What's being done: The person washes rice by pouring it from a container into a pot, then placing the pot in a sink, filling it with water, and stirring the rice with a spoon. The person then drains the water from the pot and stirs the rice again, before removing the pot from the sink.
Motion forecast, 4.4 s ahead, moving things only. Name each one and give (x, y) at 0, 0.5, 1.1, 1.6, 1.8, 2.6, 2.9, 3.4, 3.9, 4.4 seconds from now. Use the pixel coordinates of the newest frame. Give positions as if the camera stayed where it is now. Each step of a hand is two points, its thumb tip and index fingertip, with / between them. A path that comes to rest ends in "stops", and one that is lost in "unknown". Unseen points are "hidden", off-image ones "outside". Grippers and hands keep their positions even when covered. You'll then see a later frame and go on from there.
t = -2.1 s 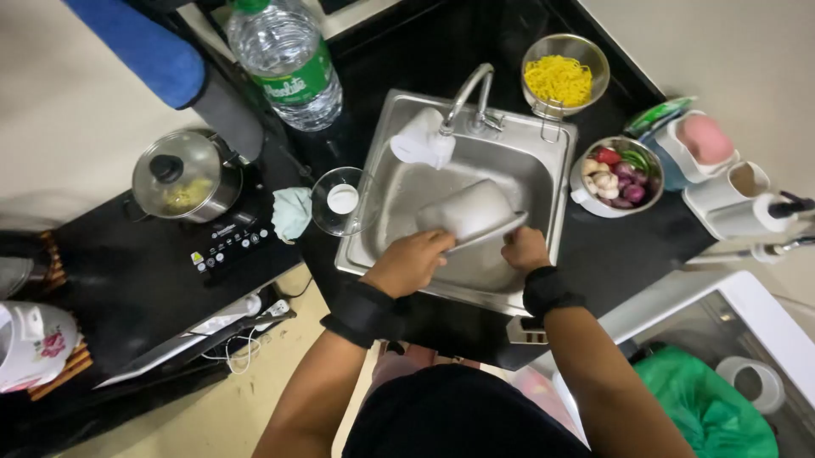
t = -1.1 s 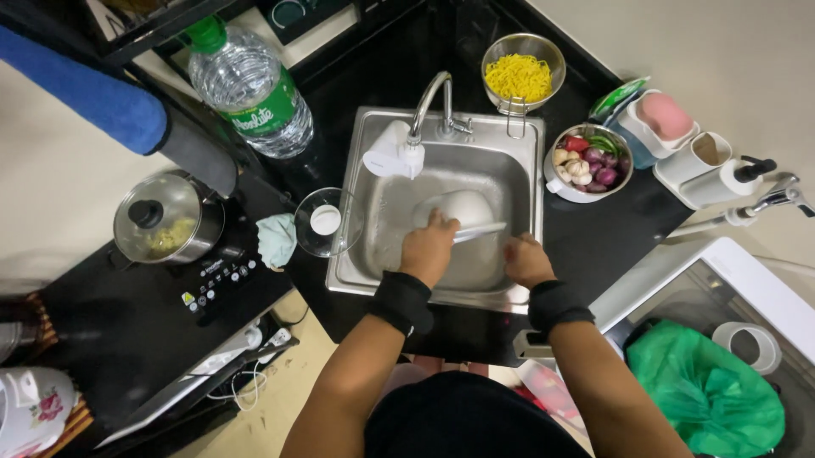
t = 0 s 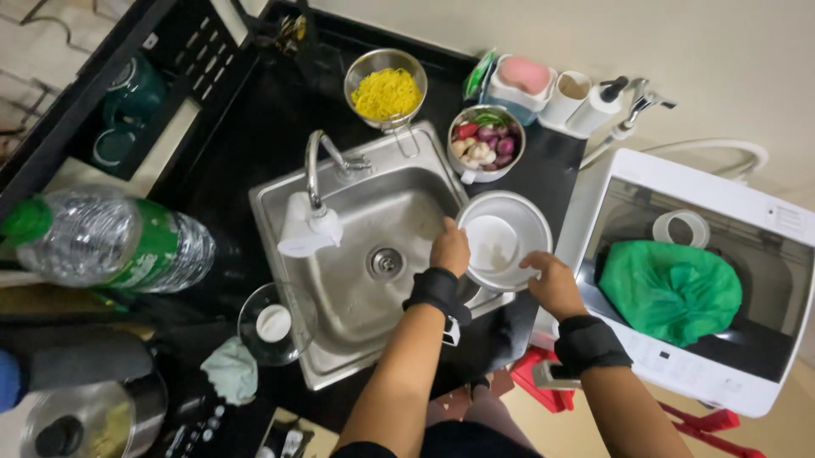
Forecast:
silver rice cooker pot: (502, 239) (507, 231) (512, 222) stops
green plastic bag of rice: (670, 291) (670, 291) (670, 291) (670, 291) (670, 291) (664, 277) (664, 266) (670, 250) (661, 248) (668, 253)
left hand: (464, 229)/(452, 226) (453, 226)/(447, 230) (387, 283)/(390, 279) (479, 230)/(482, 214) (587, 251)/(587, 240) (651, 297)/(652, 293) (664, 276)/(666, 263) (682, 264)/(689, 249) (669, 265)/(679, 249) (650, 242)/(664, 240)
right hand: (534, 278)/(524, 264) (518, 273)/(511, 263) (446, 270)/(441, 271) (529, 277)/(511, 258) (604, 285)/(600, 272) (657, 295)/(668, 289) (663, 277)/(677, 272) (695, 257)/(708, 252) (669, 272)/(681, 265) (712, 288)/(721, 277)

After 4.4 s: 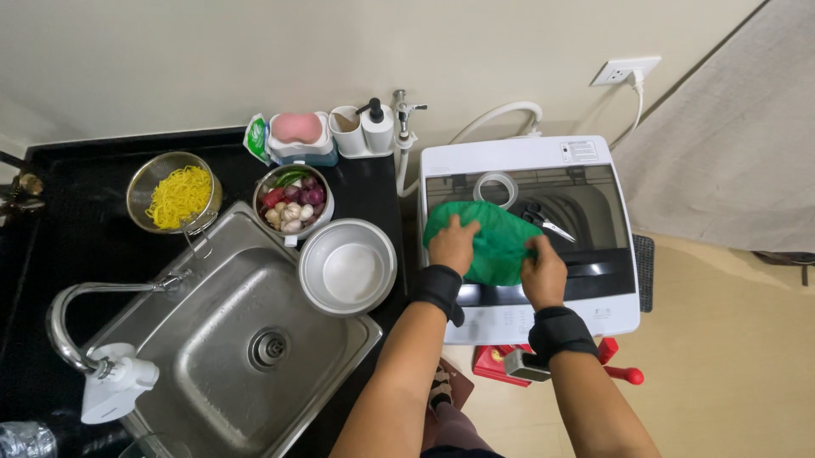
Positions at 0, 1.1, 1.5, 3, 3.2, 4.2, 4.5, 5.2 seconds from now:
amber measuring cup: hidden hidden hidden (471, 236) (470, 234) (505, 266) (507, 261) (496, 260)
left hand: (465, 239)/(476, 232) (505, 244)/(502, 245) (517, 239)/(515, 235) (479, 243)/(467, 237) (473, 246)/(470, 248) (494, 266)/(486, 262) (493, 262)/(487, 259) (475, 263)/(470, 267)
right hand: (529, 258)/(529, 245) (535, 265)/(535, 257) (563, 276)/(578, 282) (545, 260)/(552, 260) (543, 260)/(550, 258) (535, 260)/(543, 256) (538, 258)/(545, 255) (540, 271)/(547, 258)

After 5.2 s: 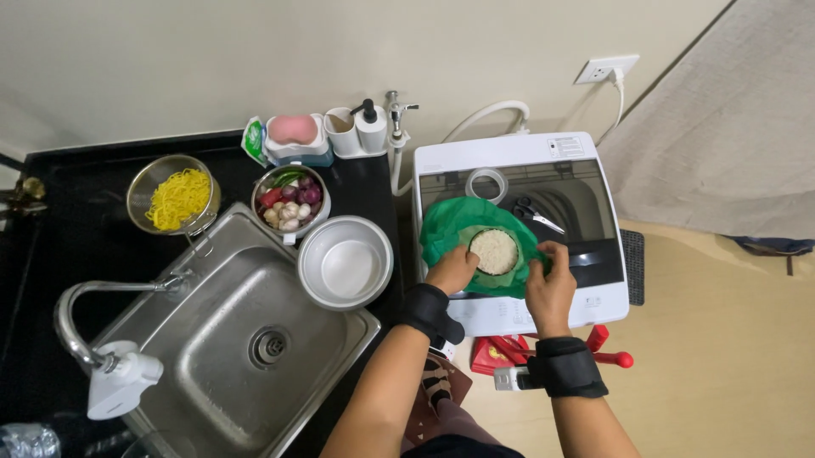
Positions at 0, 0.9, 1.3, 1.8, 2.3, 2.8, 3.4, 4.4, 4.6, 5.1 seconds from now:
green plastic bag of rice: (481, 246) (493, 259) (491, 260) (485, 262) (487, 265) (498, 255) (507, 235) (505, 241) (499, 242) (497, 248)
amber measuring cup: (493, 251) (380, 255) (351, 266) (342, 265) (322, 254) (522, 266) (472, 226) (525, 257) (522, 257) (515, 257)
left hand: (473, 253)/(468, 258) (359, 266)/(360, 274) (339, 273)/(338, 282) (355, 278)/(341, 275) (340, 269)/(328, 268) (518, 279)/(499, 271) (472, 233)/(467, 231) (508, 252)/(500, 254) (506, 254)/(499, 257) (494, 260)/(489, 263)
right hand: (536, 259)/(543, 247) (492, 284)/(497, 262) (488, 291)/(488, 276) (495, 293)/(496, 274) (505, 290)/(504, 267) (559, 291)/(589, 248) (562, 276)/(612, 224) (560, 271)/(601, 214) (548, 273)/(580, 212) (546, 277)/(574, 214)

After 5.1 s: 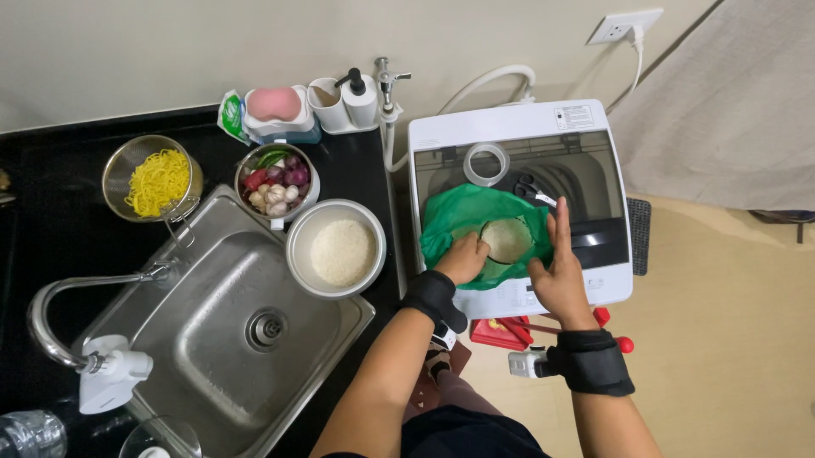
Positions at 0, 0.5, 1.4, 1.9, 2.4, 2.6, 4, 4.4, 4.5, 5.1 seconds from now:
green plastic bag of rice: (486, 235) (477, 245) (479, 261) (476, 261) (482, 260) (486, 258) (495, 217) (494, 225) (493, 226) (492, 233)
amber measuring cup: (506, 240) (488, 253) (432, 256) (310, 264) (308, 258) (306, 250) (513, 236) (512, 247) (511, 251) (517, 247)
left hand: (484, 244)/(478, 246) (471, 253)/(462, 254) (414, 257)/(417, 266) (324, 264)/(316, 272) (322, 271)/(316, 267) (334, 256)/(320, 258) (510, 231)/(503, 239) (510, 243)/(504, 234) (503, 248)/(502, 248) (499, 244)/(491, 248)
right hand: (537, 265)/(568, 200) (523, 269)/(562, 207) (499, 275)/(533, 221) (474, 280)/(498, 221) (486, 282)/(512, 227) (496, 281)/(523, 227) (545, 267)/(579, 207) stops

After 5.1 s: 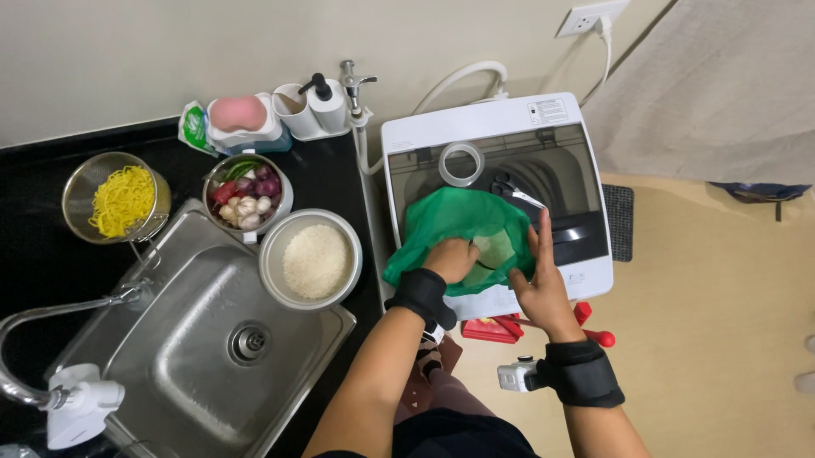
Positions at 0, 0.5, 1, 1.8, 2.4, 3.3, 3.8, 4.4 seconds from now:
green plastic bag of rice: (463, 239) (457, 243) (458, 249) (457, 265) (465, 259) (451, 248) (466, 217) (438, 223)
amber measuring cup: (492, 251) (476, 260) (450, 273) (266, 276) (295, 287) (273, 299) stops
left hand: (475, 246)/(468, 249) (456, 258)/(452, 267) (434, 273)/(431, 280) (295, 278)/(283, 283) (315, 290)/(314, 287) (398, 272)/(407, 266) (410, 179)/(415, 182) (444, 237)/(463, 227)
right hand: (515, 275)/(548, 211) (503, 281)/(532, 218) (501, 281)/(547, 220) (452, 306)/(454, 260) (458, 305)/(461, 269) (507, 248)/(502, 252) (522, 157)/(516, 158) (445, 238)/(456, 207)

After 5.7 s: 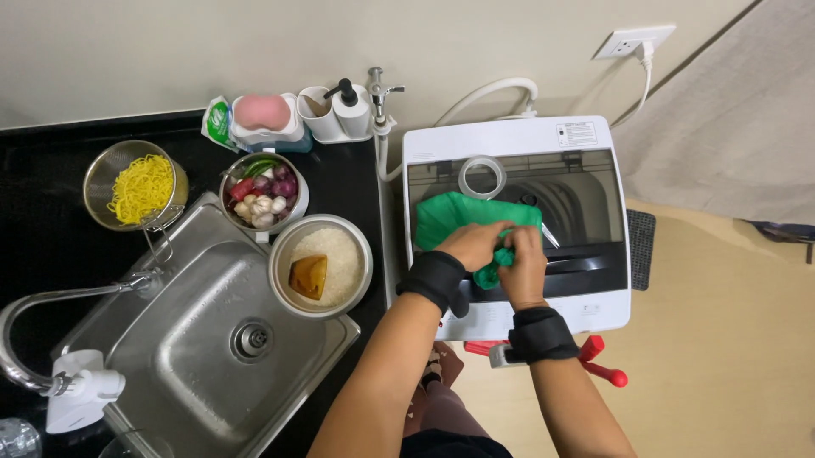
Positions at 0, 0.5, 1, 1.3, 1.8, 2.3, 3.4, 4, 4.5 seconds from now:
silver rice cooker pot: (320, 265) (320, 265) (320, 265) (320, 265) (330, 287) (253, 351) (164, 415) (166, 407) (161, 420)
green plastic bag of rice: (474, 230) (487, 228) (500, 235) (500, 235) (500, 235) (500, 235) (500, 235) hidden hidden
left hand: (495, 243)/(510, 223) (442, 192)/(442, 197) (432, 203)/(434, 207) (347, 212)/(343, 206) (323, 294)/(315, 293) (264, 345)/(252, 344) (183, 420)/(178, 423) (198, 411)/(193, 420) (193, 413)/(200, 409)
right hand: (508, 258)/(511, 244) (520, 246)/(531, 248) (531, 247)/(543, 252) (490, 237)/(501, 240) (398, 275)/(413, 252) (339, 312)/(358, 287) (233, 365)/(240, 343) (234, 360)/(237, 344) (161, 330)/(163, 317)

